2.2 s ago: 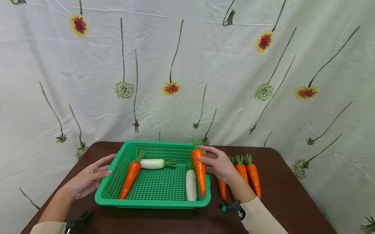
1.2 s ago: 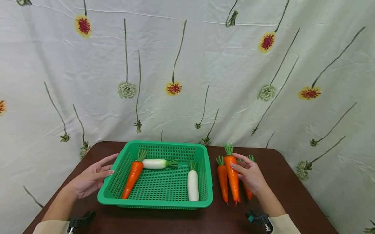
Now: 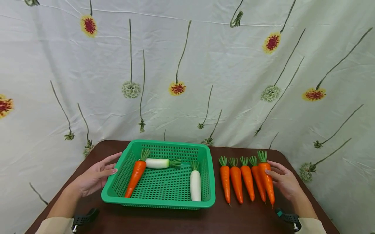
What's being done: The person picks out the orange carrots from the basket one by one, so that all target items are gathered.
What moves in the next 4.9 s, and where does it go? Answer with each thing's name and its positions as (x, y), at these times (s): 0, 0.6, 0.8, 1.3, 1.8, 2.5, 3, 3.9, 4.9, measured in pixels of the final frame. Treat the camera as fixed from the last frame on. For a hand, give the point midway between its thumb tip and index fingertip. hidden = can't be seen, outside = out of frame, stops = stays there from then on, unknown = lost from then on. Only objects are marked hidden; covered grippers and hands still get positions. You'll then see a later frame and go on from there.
right hand: (257, 165) (259, 166) (259, 167) (259, 169) (259, 169) (258, 165) (248, 159) (225, 161) (195, 163)

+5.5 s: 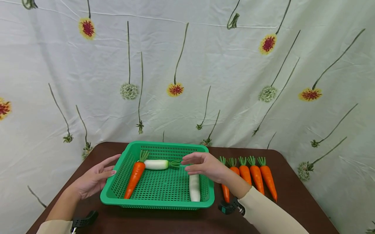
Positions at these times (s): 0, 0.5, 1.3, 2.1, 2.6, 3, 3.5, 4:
right hand: (177, 164) (169, 161) (157, 164) (146, 163) (139, 163) (137, 163) (132, 167) (130, 167)

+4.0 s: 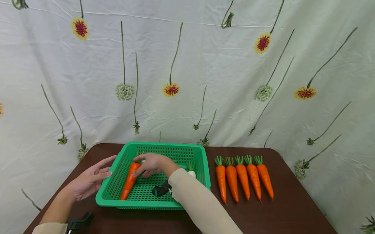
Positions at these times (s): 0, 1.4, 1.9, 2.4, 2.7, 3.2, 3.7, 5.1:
orange carrot: (131, 179) (132, 178) (133, 178) (135, 177) (138, 176) (145, 173) (151, 171) (179, 167)
right hand: (126, 169) (126, 168) (127, 166) (125, 165) (128, 163) (133, 160) (140, 156) (171, 151)

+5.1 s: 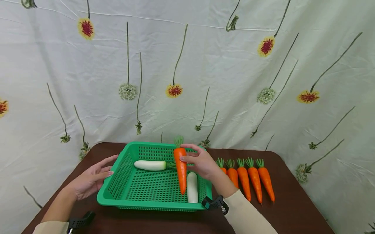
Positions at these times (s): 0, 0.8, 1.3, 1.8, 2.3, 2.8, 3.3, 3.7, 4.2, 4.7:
orange carrot: (181, 168) (212, 172) (232, 177) (249, 177) (262, 178) (269, 179) (276, 180) stops
right hand: (173, 152) (204, 154) (224, 159) (241, 160) (253, 162) (260, 164) (266, 165) (266, 167) (268, 171) (268, 170)

